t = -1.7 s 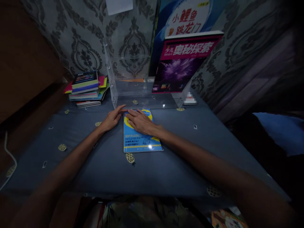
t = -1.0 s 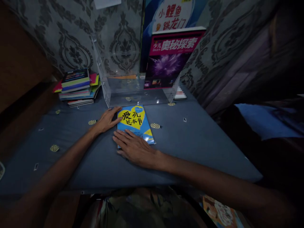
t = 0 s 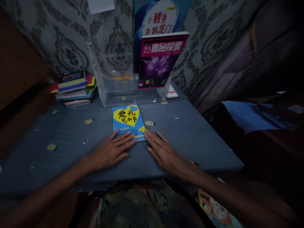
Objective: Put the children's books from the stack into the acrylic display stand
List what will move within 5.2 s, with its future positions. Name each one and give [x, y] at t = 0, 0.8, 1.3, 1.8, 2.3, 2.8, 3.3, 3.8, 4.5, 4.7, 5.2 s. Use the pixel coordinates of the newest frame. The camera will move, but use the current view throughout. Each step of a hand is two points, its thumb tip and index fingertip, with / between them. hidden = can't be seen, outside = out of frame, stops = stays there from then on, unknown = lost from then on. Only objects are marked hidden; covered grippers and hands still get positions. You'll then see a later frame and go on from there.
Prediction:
blue book with yellow heart: [129, 124] [129, 124] [129, 124] [130, 123] [134, 118] [133, 108] [134, 109] [133, 108] [134, 103] stops
left hand: [128, 154]/[137, 140] [126, 143]/[131, 128] [121, 118]/[117, 110] [115, 112]/[114, 108] [120, 100]/[122, 99] [116, 94]/[124, 102] [133, 108]/[130, 107] [132, 112]/[128, 107] [134, 108]/[130, 107] [134, 109]/[130, 107] [125, 118]/[131, 114]
right hand: [149, 148]/[141, 134] [139, 134]/[134, 124] [133, 116]/[132, 108] [135, 116]/[134, 107] [143, 101]/[138, 101] [150, 100]/[144, 101] [148, 106]/[144, 104] [141, 107]/[142, 100] [142, 107]/[139, 94] [142, 107]/[138, 95] [146, 104]/[140, 102]

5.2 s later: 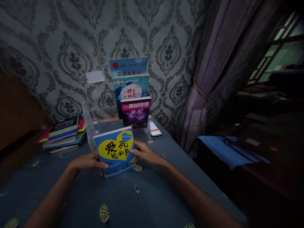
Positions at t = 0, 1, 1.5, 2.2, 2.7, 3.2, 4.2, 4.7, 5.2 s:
blue book with yellow heart: [116, 152] [135, 100] [135, 106] [133, 106] [133, 106] [131, 108] [136, 113] stops
left hand: [109, 168]/[116, 160] [127, 111]/[126, 103] [127, 115]/[126, 107] [126, 115]/[120, 105] [126, 115]/[119, 104] [124, 116]/[118, 106] [128, 117]/[122, 112] stops

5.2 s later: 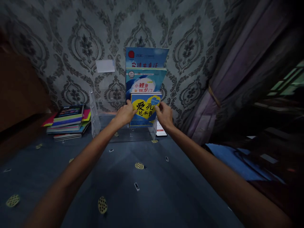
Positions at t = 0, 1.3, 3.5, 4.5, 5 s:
left hand: [136, 111]/[131, 105] [131, 112]/[131, 108] [130, 114]/[130, 112] [126, 114]/[131, 110] [126, 117]/[131, 112]

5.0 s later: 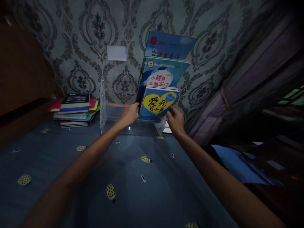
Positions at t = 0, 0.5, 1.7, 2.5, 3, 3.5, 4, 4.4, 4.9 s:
dark book with Earth cover: [76, 99] [76, 99] [76, 99] [77, 103] [70, 122] [90, 162] [120, 161] [121, 159] [123, 160]
left hand: [137, 110]/[142, 105] [140, 112]/[143, 105] [113, 109]/[118, 104] [76, 113]/[78, 109] [65, 138]/[74, 133] [80, 187]/[92, 174] [95, 161]/[108, 157] [101, 154]/[112, 147] [126, 157]/[132, 150]

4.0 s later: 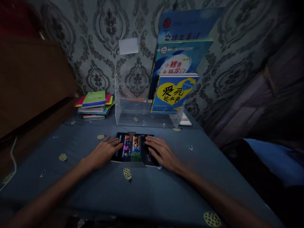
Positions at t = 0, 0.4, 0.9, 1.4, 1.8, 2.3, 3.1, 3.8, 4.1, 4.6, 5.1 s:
dark book with Earth cover: [135, 149] [136, 148] [137, 149] [137, 149] [137, 149] [135, 148] [143, 150] stops
left hand: [112, 148]/[123, 145] [118, 143]/[127, 137] [140, 146]/[146, 140] [124, 142]/[127, 136] [124, 142]/[127, 136] [124, 141]/[126, 136] [135, 142]/[136, 137] [152, 138]/[156, 133] [153, 139]/[157, 139] [154, 164]/[163, 163] [155, 178]/[164, 176]
right hand: [149, 148]/[142, 143] [131, 150]/[130, 137] [147, 146]/[145, 136] [147, 146]/[145, 135] [148, 147]/[145, 136] [158, 171]/[150, 162] [159, 137]/[150, 134] [161, 137]/[157, 123] [161, 137]/[155, 124] [159, 136]/[154, 126] [157, 136]/[152, 130]

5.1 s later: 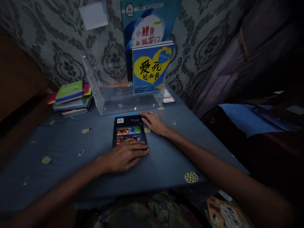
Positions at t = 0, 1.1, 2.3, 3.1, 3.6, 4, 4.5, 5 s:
dark book with Earth cover: [130, 135] [130, 134] [128, 137] [128, 161] [126, 165] [120, 172] [122, 133] [130, 138]
left hand: [141, 157]/[150, 153] [130, 133]/[134, 128] [119, 145]/[124, 139] [137, 203]/[136, 174] [129, 196]/[135, 184] [101, 223]/[113, 206] [123, 99]/[119, 102] [120, 128]/[121, 124]
right hand: [142, 119]/[137, 114] [140, 122]/[136, 118] [147, 162]/[138, 152] [143, 201]/[131, 190] [146, 194]/[134, 179] [145, 171]/[135, 161] [137, 153]/[140, 158] [137, 144]/[142, 151]

